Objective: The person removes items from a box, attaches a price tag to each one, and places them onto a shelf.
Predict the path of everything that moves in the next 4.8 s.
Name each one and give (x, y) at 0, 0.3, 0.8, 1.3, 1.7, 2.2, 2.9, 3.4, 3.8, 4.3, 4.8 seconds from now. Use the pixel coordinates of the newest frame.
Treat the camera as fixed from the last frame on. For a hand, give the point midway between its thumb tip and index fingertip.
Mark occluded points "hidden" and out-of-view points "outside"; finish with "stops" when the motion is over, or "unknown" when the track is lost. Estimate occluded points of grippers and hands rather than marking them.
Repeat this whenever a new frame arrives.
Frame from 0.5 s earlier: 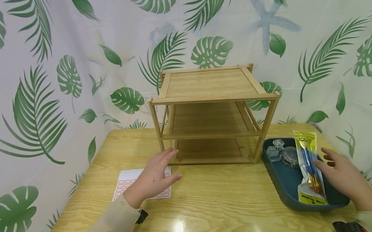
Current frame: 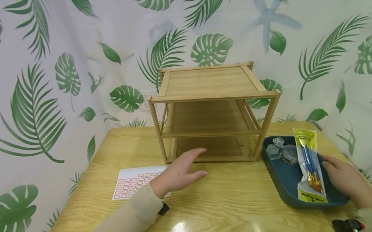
yellow pack of blue paintbrushes: (310, 166) (310, 166) (310, 166) (310, 166) (310, 167) (310, 167) (313, 169) (315, 169) (312, 165) (302, 156) (261, 150)
left hand: (210, 156) (229, 155) (259, 152) (298, 149) (302, 149) (303, 148) (309, 154) (312, 156) (310, 149) (294, 136) (260, 130)

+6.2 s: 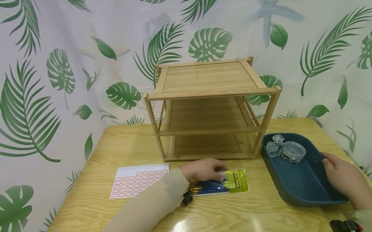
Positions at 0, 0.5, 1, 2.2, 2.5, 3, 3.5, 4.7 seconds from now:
left hand: (229, 170) (227, 164) (217, 161) (162, 159) (150, 159) (138, 161) (138, 165) (139, 173)
right hand: (320, 152) (318, 151) (311, 149) (198, 157) (181, 161) (171, 164) (171, 164) (173, 169)

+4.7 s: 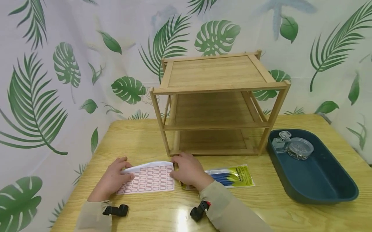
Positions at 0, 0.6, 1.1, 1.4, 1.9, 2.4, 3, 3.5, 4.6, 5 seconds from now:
sheet of red-bordered price labels: (146, 177) (147, 166) (157, 158) (170, 156) (196, 154) (206, 150) (205, 150) (211, 155) (209, 171) (204, 177)
left hand: (144, 168) (142, 158) (149, 150) (160, 143) (183, 139) (188, 129) (195, 138) (197, 137) (208, 149) (211, 152)
right hand: (178, 164) (179, 161) (189, 149) (200, 146) (226, 144) (237, 141) (236, 141) (238, 136) (219, 158) (210, 166)

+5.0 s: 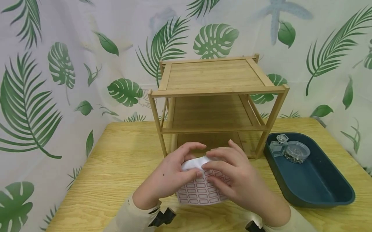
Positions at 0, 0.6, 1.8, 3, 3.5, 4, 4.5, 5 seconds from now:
sheet of red-bordered price labels: (203, 181) (202, 186) (204, 192) (209, 194) (192, 182) (159, 187) (142, 185) (137, 186)
small red-bordered price sticker: hidden hidden hidden hidden (215, 169) (219, 162) stops
left hand: (209, 156) (209, 156) (207, 158) (206, 158) (190, 159) (162, 164) (144, 163) (142, 164)
right hand: (210, 170) (212, 170) (213, 171) (219, 170) (220, 164) (223, 158) stops

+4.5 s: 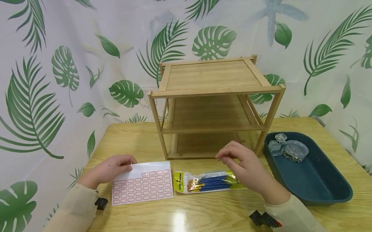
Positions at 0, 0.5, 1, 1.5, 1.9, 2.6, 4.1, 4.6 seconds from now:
small red-bordered price sticker: (219, 159) (219, 160) (220, 163) (221, 166) (219, 171) (213, 179) stops
left hand: (145, 163) (142, 163) (152, 160) (178, 160) (208, 170) (212, 179) stops
right hand: (222, 155) (221, 155) (223, 159) (224, 158) (222, 162) (217, 169) (216, 171) (217, 173)

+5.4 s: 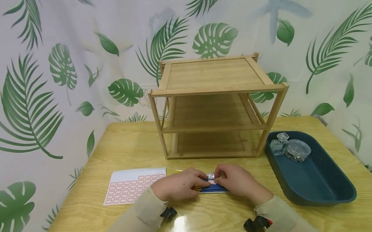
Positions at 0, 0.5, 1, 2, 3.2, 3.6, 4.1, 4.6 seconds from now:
left hand: (210, 183) (210, 182) (210, 183) (209, 183) (197, 166) (169, 133) (167, 120) (167, 120)
right hand: (219, 174) (217, 174) (218, 172) (218, 174) (219, 175) (219, 176) (224, 173) (228, 170)

